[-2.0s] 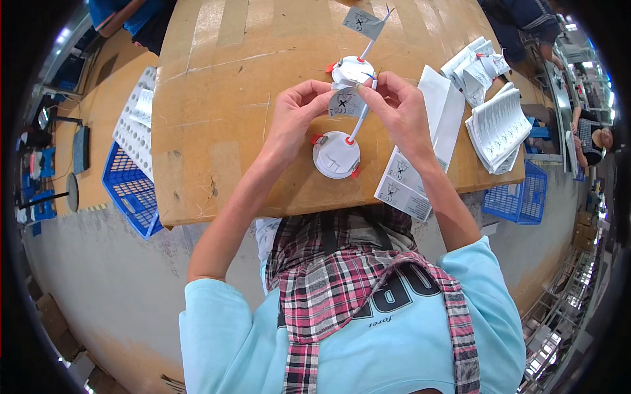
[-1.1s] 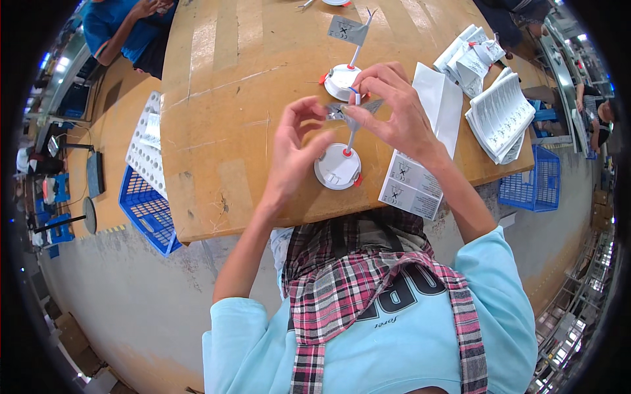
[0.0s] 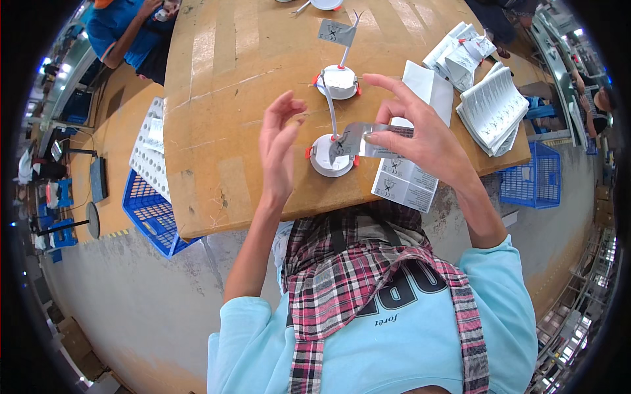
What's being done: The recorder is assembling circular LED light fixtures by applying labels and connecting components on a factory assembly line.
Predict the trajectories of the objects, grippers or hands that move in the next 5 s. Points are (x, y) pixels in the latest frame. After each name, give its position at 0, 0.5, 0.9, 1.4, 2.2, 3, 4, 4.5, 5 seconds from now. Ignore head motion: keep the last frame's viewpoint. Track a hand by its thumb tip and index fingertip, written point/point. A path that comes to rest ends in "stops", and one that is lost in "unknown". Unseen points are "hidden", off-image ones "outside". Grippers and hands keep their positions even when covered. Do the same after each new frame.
silver printed label: (368, 140) (347, 138) (339, 109) (336, 103) (335, 102) (338, 102) (362, 113) (359, 117) (349, 110)
white round LED downlight with red clips and cable: (331, 156) (331, 156) (331, 156) (331, 156) (331, 156) (333, 160) (338, 160) (342, 164) (338, 153)
left hand: (306, 128)/(295, 93) (338, 140)/(333, 141) (326, 110)/(326, 112) (323, 102)/(323, 104) (323, 102)/(323, 103) (331, 103)/(332, 100) (335, 110)/(343, 98) (367, 99)/(373, 105) (345, 90)/(357, 93)
right hand: (372, 140)/(367, 83) (362, 133)/(356, 113) (351, 103)/(351, 97) (348, 94)/(344, 87) (347, 95)/(344, 88) (340, 101)/(349, 98) (362, 107)/(367, 99) (363, 112)/(368, 104) (360, 105)/(365, 91)

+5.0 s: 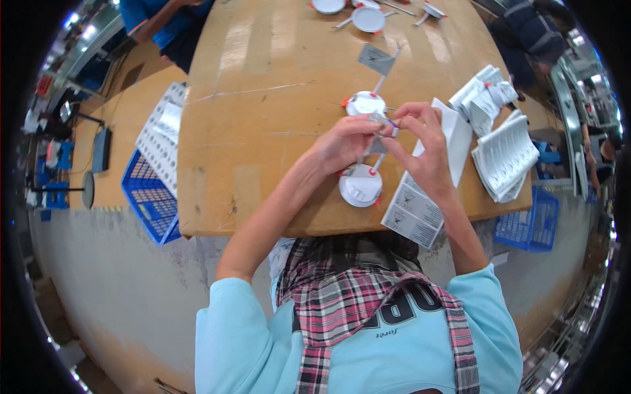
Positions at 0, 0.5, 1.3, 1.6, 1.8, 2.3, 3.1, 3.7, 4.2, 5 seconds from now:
silver printed label: (378, 144) (383, 144) (389, 154) (394, 160) (403, 193) (393, 188) (379, 157) (371, 135) stops
left hand: (377, 123)/(387, 128) (370, 125)/(374, 127) (347, 152)/(352, 127) (374, 173)/(369, 167) (370, 163)/(367, 159) (377, 194)/(359, 150) (361, 156)/(358, 151) (354, 129)/(355, 131) (354, 128)/(354, 130) (366, 128)/(365, 131)
right hand: (389, 142)/(397, 129) (388, 142)/(391, 134) (387, 159)/(399, 144) (388, 153)/(399, 150) (403, 185)/(413, 182) (396, 182)/(403, 178) (391, 157)/(393, 146) (388, 130)/(389, 124) (388, 128)/(387, 123) (379, 137)/(385, 128)

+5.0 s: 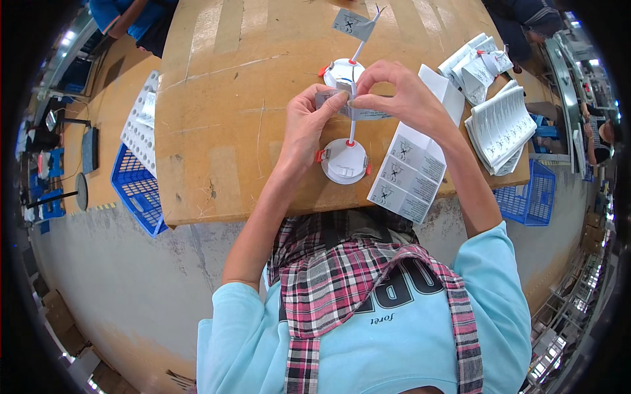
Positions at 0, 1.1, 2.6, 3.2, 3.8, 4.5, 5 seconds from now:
silver printed label: (349, 103) (358, 106) (355, 109) (359, 107) (371, 110) (390, 137) (385, 146)
white round LED downlight with red clips and cable: (344, 161) (341, 157) (347, 154) (350, 153) (356, 154) (346, 137) (356, 143)
left hand: (342, 94)/(342, 96) (356, 119)/(359, 111) (347, 92)/(361, 87) (317, 76)/(328, 66) (372, 144)/(366, 133) (333, 120)/(329, 97) (377, 142)/(365, 131)
right hand: (358, 102)/(364, 92) (371, 110)/(378, 104) (367, 106)/(378, 95) (370, 106)/(380, 91) (380, 113)/(385, 99) (396, 131)/(408, 132) (395, 143)/(395, 134)

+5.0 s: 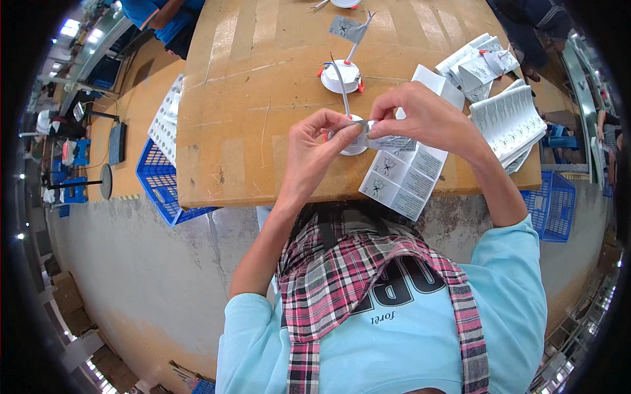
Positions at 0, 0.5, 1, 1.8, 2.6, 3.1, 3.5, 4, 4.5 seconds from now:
silver printed label: (368, 135) (351, 101) (343, 89) (343, 88) (345, 89) (349, 92) (351, 108) (348, 109) (351, 104)
left hand: (359, 131)/(351, 123) (338, 100)/(337, 100) (327, 86)/(328, 89) (328, 84)/(327, 91) (330, 87)/(331, 90) (334, 85)/(335, 82) (339, 78)/(352, 77) (353, 84)/(366, 76) (342, 79)/(348, 78)
right hand: (374, 130)/(378, 124) (368, 94)/(366, 87) (357, 83)/(357, 77) (356, 81)/(356, 75) (363, 79)/(361, 72) (347, 88)/(359, 84) (354, 102)/(360, 93) (354, 102)/(355, 93) (355, 96)/(362, 89)

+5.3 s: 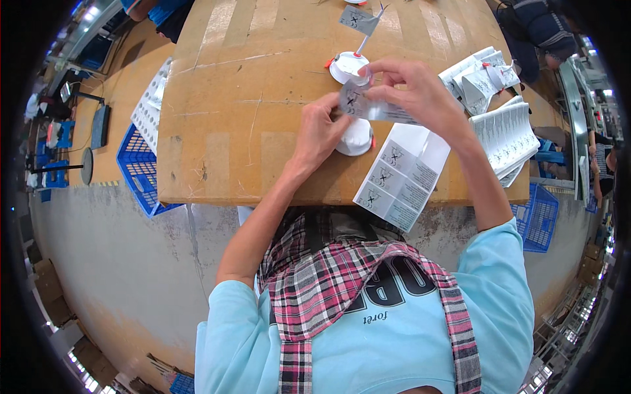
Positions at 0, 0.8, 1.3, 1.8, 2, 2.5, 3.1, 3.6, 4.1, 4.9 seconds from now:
silver printed label: (371, 104) (364, 112) (354, 85) (349, 81) (347, 80) (349, 79) (350, 78) (351, 84) (340, 87) (340, 107)
white round LED downlight with red clips and cable: (354, 136) (345, 128) (345, 128) (345, 128) (345, 128) (345, 128) (345, 128) (334, 127) (331, 134) (341, 146)
left hand: (358, 116)/(355, 108) (351, 112)/(346, 115) (338, 80)/(338, 79) (332, 76)/(332, 77) (330, 76)/(331, 76) (331, 74)/(331, 75) (335, 72)/(334, 73) (338, 72)/(339, 71) (307, 57)/(320, 52) (347, 83)/(357, 81)
right hand: (372, 97)/(365, 75) (375, 102)/(373, 71) (368, 93)/(369, 88) (362, 87)/(364, 86) (359, 86)/(362, 85) (361, 85)/(361, 83) (358, 79)/(367, 62) (351, 76)/(357, 79) (351, 87)/(353, 84) (351, 101)/(354, 91)

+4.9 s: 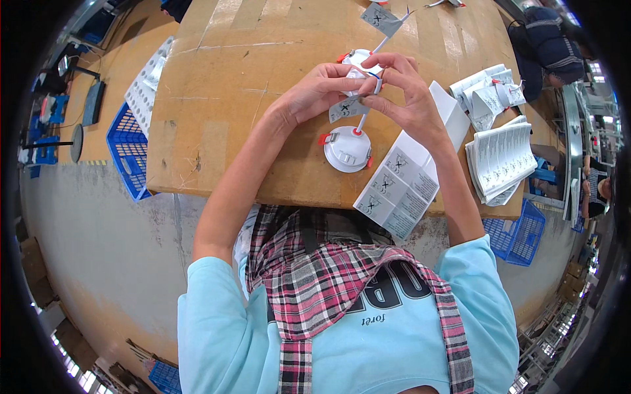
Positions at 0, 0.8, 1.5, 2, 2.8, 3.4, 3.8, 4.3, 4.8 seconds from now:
silver printed label: (351, 107) (357, 105) (366, 138) (363, 120) (363, 94) (362, 93) (363, 92) (359, 114) (365, 101)
left hand: (361, 83)/(371, 83) (368, 82)/(365, 81) (353, 91)/(347, 81) (356, 115)/(351, 112) (345, 87)/(343, 90) (345, 87)/(343, 91) (354, 89)/(349, 90) (352, 102)/(347, 104) (354, 86)/(347, 88)
right hand: (364, 103)/(369, 93) (372, 101)/(377, 91) (373, 133)/(387, 131) (385, 115)/(386, 110) (387, 88)/(383, 83) (385, 84)/(381, 80) (365, 70)/(365, 74) (407, 64)/(400, 68) (388, 98)/(388, 97)

